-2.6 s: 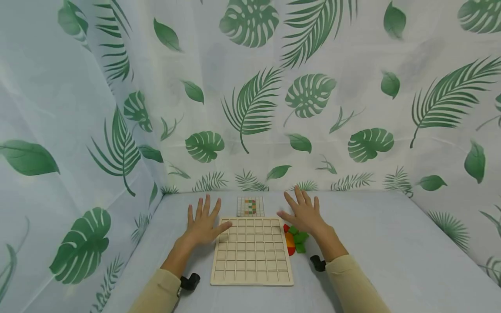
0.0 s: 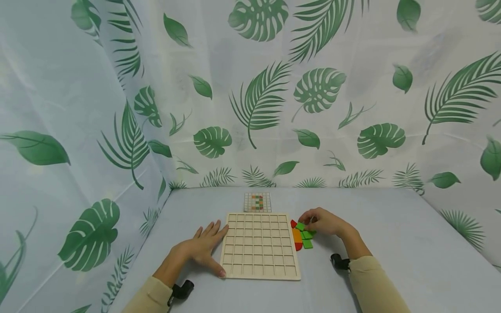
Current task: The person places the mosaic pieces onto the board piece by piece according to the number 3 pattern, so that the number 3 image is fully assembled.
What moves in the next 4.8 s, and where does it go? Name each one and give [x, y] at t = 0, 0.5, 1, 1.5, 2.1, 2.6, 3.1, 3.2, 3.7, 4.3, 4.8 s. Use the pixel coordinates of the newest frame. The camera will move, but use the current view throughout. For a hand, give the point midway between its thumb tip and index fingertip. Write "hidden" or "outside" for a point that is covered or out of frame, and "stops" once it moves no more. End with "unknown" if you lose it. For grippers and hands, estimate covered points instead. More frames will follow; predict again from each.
orange square mosaic tile: hidden hidden [303, 225] [305, 208] [299, 208] [293, 208] [284, 208] [282, 208] [271, 208] [260, 210] [249, 216]
right hand: [309, 225] [310, 227] [313, 223] [317, 207] [308, 208] [302, 208] [292, 208] [290, 208] [279, 207] [268, 210] [257, 215]

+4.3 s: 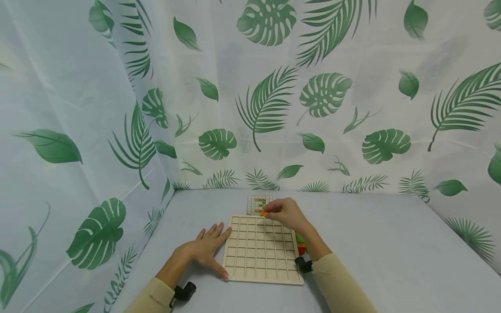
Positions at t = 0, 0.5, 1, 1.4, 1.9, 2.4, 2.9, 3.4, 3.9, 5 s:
orange square mosaic tile: [264, 213] [252, 218] [252, 226] stops
right hand: [272, 213] [261, 218] [260, 225] [260, 226] [260, 228] [260, 229] [259, 229] [259, 228] [259, 228] [288, 214]

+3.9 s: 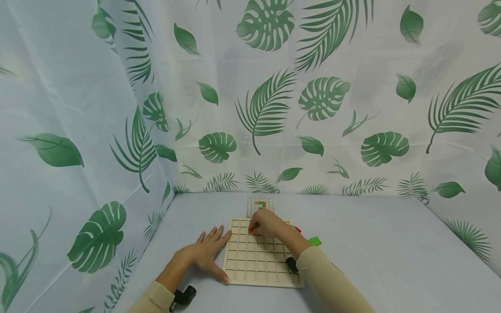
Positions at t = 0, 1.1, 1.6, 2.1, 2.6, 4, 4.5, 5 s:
green square mosaic tile: [300, 241] [300, 241] [300, 241] [299, 241] [298, 240] [297, 220] [292, 218] [285, 217]
right hand: [259, 231] [288, 216] [301, 227] [306, 240] [306, 241] [303, 223] [295, 220] [294, 220]

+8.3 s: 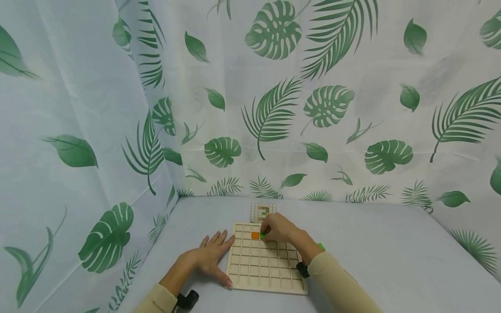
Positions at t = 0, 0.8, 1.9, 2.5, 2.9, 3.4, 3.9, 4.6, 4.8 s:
right hand: [270, 237] [270, 237] [275, 228] [272, 240] [273, 240] [280, 228] [300, 225] [305, 235] [305, 235]

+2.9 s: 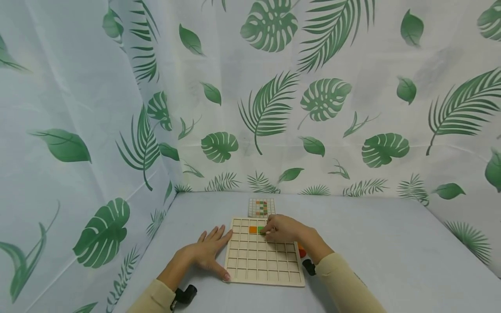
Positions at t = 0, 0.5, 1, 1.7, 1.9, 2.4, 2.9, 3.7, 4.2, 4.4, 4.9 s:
red quarter-circle mosaic tile: hidden hidden [298, 231] [297, 230] [297, 230] [298, 230] [298, 231] [296, 215] [286, 217] [280, 221] [271, 222]
right hand: [271, 235] [278, 223] [298, 220] [303, 229] [303, 229] [303, 230] [305, 231] [301, 217] [292, 216] [287, 217] [277, 220]

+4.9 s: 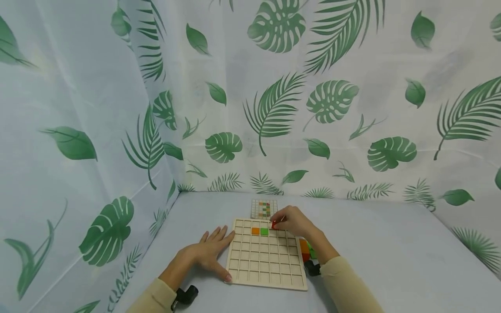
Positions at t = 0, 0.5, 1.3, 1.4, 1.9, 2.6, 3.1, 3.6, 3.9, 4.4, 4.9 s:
right hand: [281, 222] [280, 226] [278, 229] [278, 230] [279, 232] [279, 230] [285, 225] [301, 223] [307, 223] [312, 227] [319, 241]

